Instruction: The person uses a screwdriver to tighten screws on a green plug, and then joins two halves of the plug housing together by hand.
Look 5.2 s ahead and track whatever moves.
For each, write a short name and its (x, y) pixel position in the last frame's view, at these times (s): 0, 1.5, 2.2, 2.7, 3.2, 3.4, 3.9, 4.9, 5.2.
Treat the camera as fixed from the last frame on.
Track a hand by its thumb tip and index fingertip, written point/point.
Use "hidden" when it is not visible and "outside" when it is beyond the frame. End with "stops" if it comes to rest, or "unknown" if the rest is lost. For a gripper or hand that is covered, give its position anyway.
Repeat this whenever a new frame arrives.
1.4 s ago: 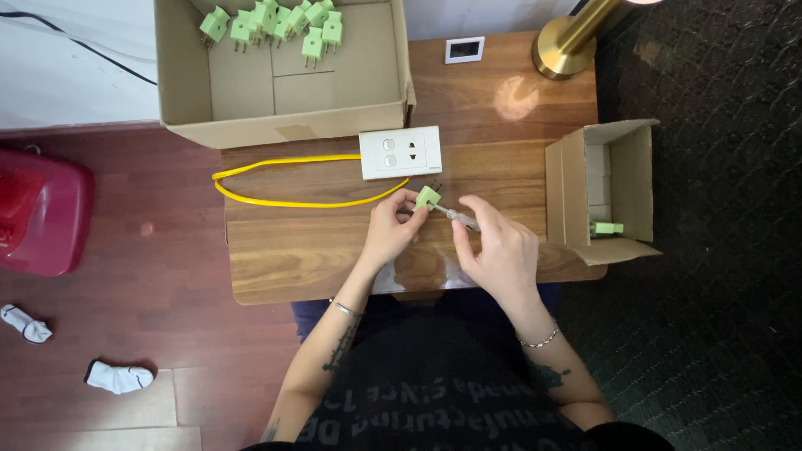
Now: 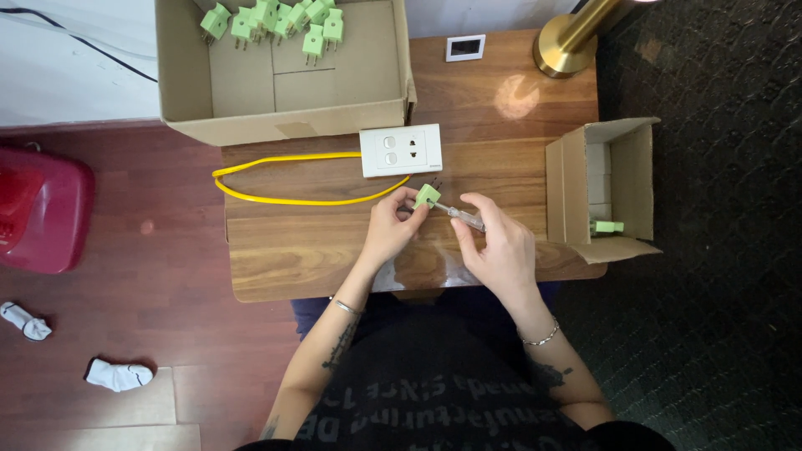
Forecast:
right hand: (454, 222)/(461, 199) (463, 221)/(463, 213) (461, 226)/(461, 210) (455, 223)/(461, 211) (462, 225)/(464, 219) stops

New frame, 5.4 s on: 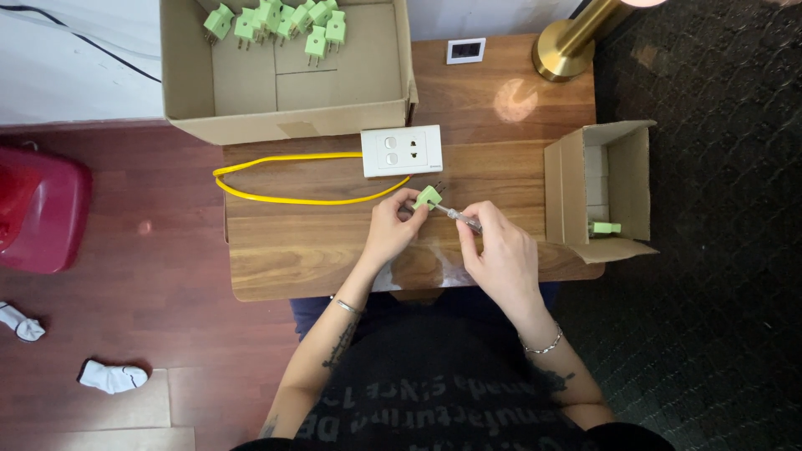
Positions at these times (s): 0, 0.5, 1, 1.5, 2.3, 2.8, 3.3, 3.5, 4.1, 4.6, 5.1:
clear-handled screwdriver: (457, 215) (455, 214) (454, 216) (454, 217) (454, 216) (453, 217) (473, 213) (491, 202) (476, 176) stops
green two-pin plug: (429, 197) (428, 199) (427, 200) (427, 200) (427, 199) (428, 198) (428, 195) (428, 196) (427, 195) (457, 198) (644, 208)
left hand: (423, 206)/(425, 200) (421, 207)/(423, 200) (421, 209)/(424, 202) (421, 210)/(426, 200) (421, 209)/(424, 201) (422, 208)/(425, 201) (424, 206)/(426, 198) (422, 205)/(425, 197) (424, 202)/(424, 199) (462, 209)/(459, 195) (630, 221)/(657, 204)
right hand: (459, 225)/(464, 220) (455, 223)/(463, 219) (451, 219)/(464, 224) (451, 218)/(467, 227) (455, 225)/(460, 224) (451, 222)/(464, 223) (474, 217)/(480, 213) (494, 208)/(502, 204) (480, 189)/(490, 190) (490, 186)/(500, 178) (507, 182)/(509, 172)

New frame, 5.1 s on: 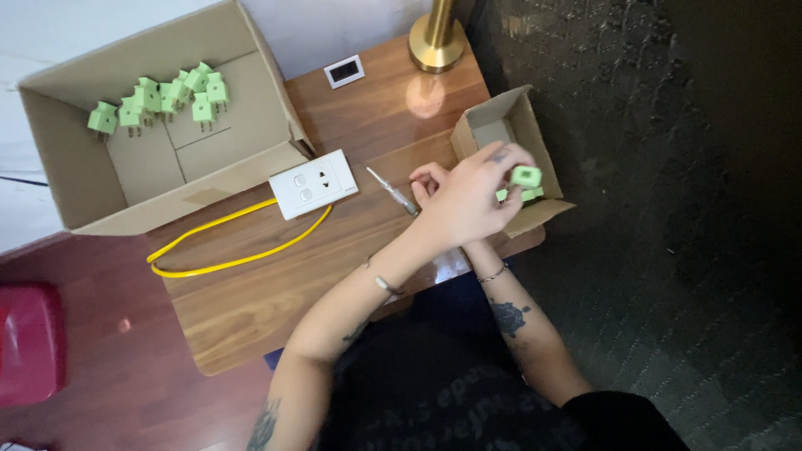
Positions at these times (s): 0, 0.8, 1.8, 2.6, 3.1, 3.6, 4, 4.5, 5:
green two-pin plug: (217, 90) (217, 90) (217, 90) (217, 90) (217, 90) (226, 86) (214, 81) (325, 207) (347, 228)
left hand: (512, 195)/(526, 173) (513, 191)/(519, 186) (512, 184)/(517, 179) (443, 131)/(437, 131) (215, 101)/(204, 96) (216, 106)/(217, 97) (216, 105)/(196, 80) (327, 225)/(316, 200) (353, 242)/(338, 233)

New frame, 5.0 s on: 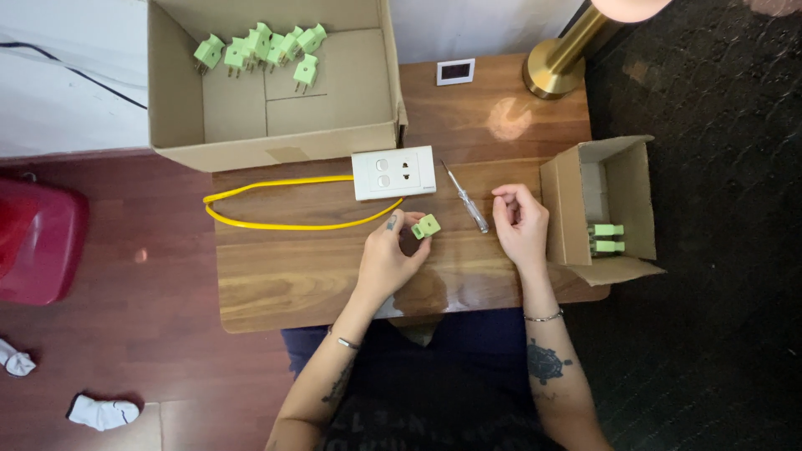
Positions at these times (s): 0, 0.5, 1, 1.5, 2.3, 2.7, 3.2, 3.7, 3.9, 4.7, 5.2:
clear-handled screwdriver: (465, 198) (465, 198) (465, 198) (464, 196) (473, 197) (495, 205) (456, 211) (448, 209) (445, 211) (435, 223) (445, 222)
right hand: (500, 200)/(495, 196) (497, 201)/(492, 198) (492, 203)/(488, 199) (475, 208)/(479, 209) (476, 208)/(488, 206) (487, 203)/(500, 202) (440, 210)/(456, 208) (431, 208)/(447, 207) (426, 210)/(440, 209) (425, 221)/(420, 226) (428, 228)/(440, 220)

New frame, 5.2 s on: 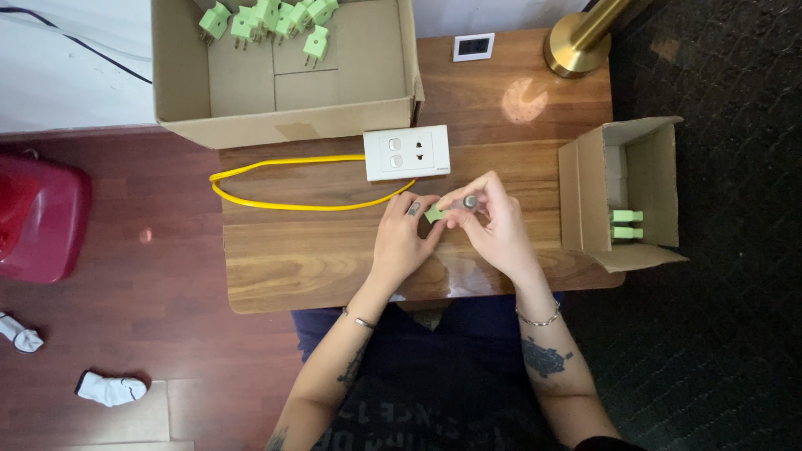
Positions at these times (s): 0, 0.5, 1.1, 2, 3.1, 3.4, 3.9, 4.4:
right hand: (446, 209)/(459, 200) (459, 196)/(441, 182) (451, 203)/(439, 199) (454, 201)/(435, 194) (438, 214)/(448, 184) (440, 208)/(456, 196) (450, 204)/(432, 179) (439, 208)/(442, 197)

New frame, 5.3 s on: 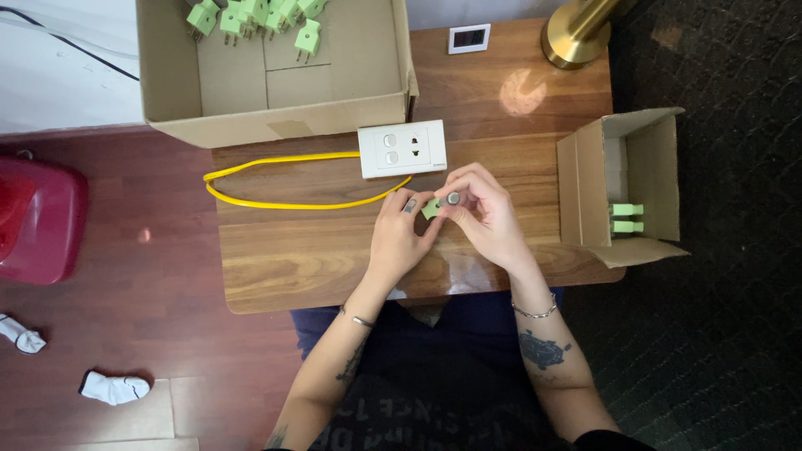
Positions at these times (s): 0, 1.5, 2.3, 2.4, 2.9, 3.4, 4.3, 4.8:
clear-handled screwdriver: (450, 199) (454, 207) (445, 200) (445, 202) (468, 195) (505, 172) (496, 155) (496, 155)
right hand: (435, 205)/(438, 192) (430, 220)/(447, 201) (437, 209)/(434, 183) (435, 208)/(434, 187) (462, 194)/(468, 180) (509, 178)/(521, 179) (475, 201)/(470, 197) (478, 196)/(474, 192)

